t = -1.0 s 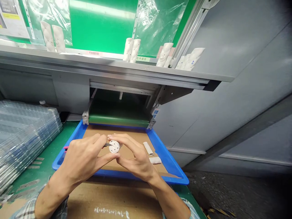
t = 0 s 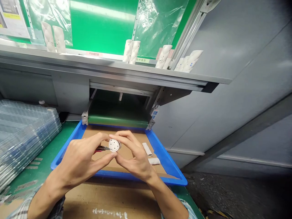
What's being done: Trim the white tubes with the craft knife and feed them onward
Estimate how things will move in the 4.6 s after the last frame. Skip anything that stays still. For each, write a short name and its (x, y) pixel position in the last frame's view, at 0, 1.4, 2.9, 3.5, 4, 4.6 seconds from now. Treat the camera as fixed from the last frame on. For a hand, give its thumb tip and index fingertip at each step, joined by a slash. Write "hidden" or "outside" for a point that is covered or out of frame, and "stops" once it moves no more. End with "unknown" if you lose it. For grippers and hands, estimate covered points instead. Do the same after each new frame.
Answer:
white patterned tube: (114, 145) (116, 142) (115, 145) (115, 146) (115, 147) (120, 152)
pink craft knife: (99, 149) hidden (106, 148) (66, 152) (64, 152) (99, 157)
left hand: (114, 149)/(111, 142) (106, 146)/(117, 136) (115, 150)/(103, 154) (114, 150)/(104, 155) (114, 149)/(104, 154) (115, 156)/(114, 146)
right hand: (113, 150)/(109, 136) (116, 144)/(117, 136) (117, 150)/(110, 138) (118, 150)/(109, 138) (119, 150)/(110, 138) (117, 157)/(116, 144)

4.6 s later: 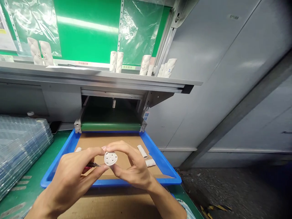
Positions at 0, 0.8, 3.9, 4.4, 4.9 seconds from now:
white patterned tube: (110, 158) (110, 156) outside hidden hidden
pink craft knife: (89, 166) (88, 165) hidden hidden (74, 147)
right hand: (108, 164)/(106, 151) (106, 161)/(107, 143) outside (184, 151)/(176, 147) (112, 107)/(114, 104)

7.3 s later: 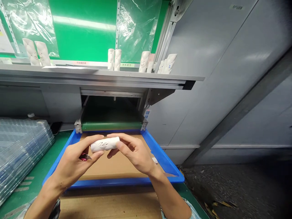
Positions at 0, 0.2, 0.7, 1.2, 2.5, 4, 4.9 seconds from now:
white patterned tube: (105, 144) (105, 144) (105, 144) (101, 146) (105, 143) (99, 151) (97, 148)
pink craft knife: (84, 158) (84, 158) (84, 158) (83, 153) (84, 156) (94, 150) (93, 150)
left hand: (101, 149)/(103, 139) (101, 149)/(103, 139) (100, 150)/(102, 140) (101, 145)/(103, 142) (100, 150)/(102, 140) (105, 153)/(93, 155) (103, 150)/(93, 155)
right hand: (115, 142)/(105, 138) (118, 139)/(105, 138) (116, 141)/(105, 138) (112, 151)/(102, 141) (109, 150)/(108, 133) (106, 155)/(94, 148) (106, 153)/(95, 143)

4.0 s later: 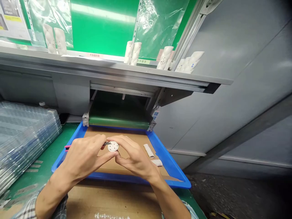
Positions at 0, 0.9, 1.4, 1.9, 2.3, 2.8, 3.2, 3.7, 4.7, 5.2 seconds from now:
white patterned tube: (113, 146) (112, 143) (115, 146) (116, 146) (116, 146) (117, 145) (116, 146) (117, 144) (117, 139) (117, 140)
pink craft knife: (104, 144) (103, 144) (106, 145) (108, 146) (108, 147) (107, 146) (108, 147) (104, 146) (69, 150) (67, 151)
left hand: (115, 149)/(102, 149) (114, 146)/(102, 149) (117, 150)/(103, 150) (115, 150)/(102, 152) (115, 150)/(104, 154) (115, 149)/(103, 153) (114, 149)/(104, 156) (114, 149)/(109, 148) (109, 142)/(116, 131) (108, 144)/(116, 135)
right hand: (115, 150)/(105, 142) (116, 148)/(107, 138) (113, 151)/(110, 138) (114, 147)/(111, 138) (116, 145)/(113, 138) (115, 145)/(115, 138) (117, 144)/(116, 138) (114, 147)/(116, 137) (118, 142)/(117, 134) (119, 143)/(115, 135)

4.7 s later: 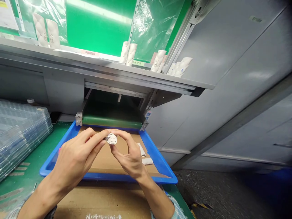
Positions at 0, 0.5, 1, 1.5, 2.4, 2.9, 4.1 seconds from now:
white patterned tube: (111, 139) (111, 140) (111, 142) (109, 147) (112, 139) (109, 143) (113, 139)
pink craft knife: (60, 150) (58, 151) (57, 151) (91, 152) (89, 139) (98, 143) (94, 147)
left hand: (103, 142)/(110, 131) (102, 143)/(110, 135) (100, 143)/(110, 136) (109, 150)/(115, 139) (96, 136)/(95, 143) (109, 148)/(101, 144) (110, 151)/(108, 141)
right hand: (111, 142)/(111, 133) (112, 142)/(109, 134) (113, 143)/(109, 135) (108, 150)/(117, 124) (106, 145)/(106, 132) (107, 147)/(104, 133) (113, 141)/(113, 130)

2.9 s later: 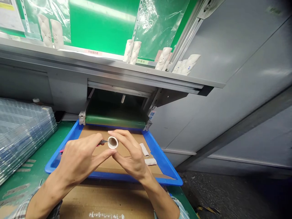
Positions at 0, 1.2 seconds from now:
pink craft knife: (101, 142) (97, 146)
left hand: (112, 147)/(104, 144) (114, 151)/(111, 141)
right hand: (110, 147)/(107, 133) (116, 141)/(117, 130)

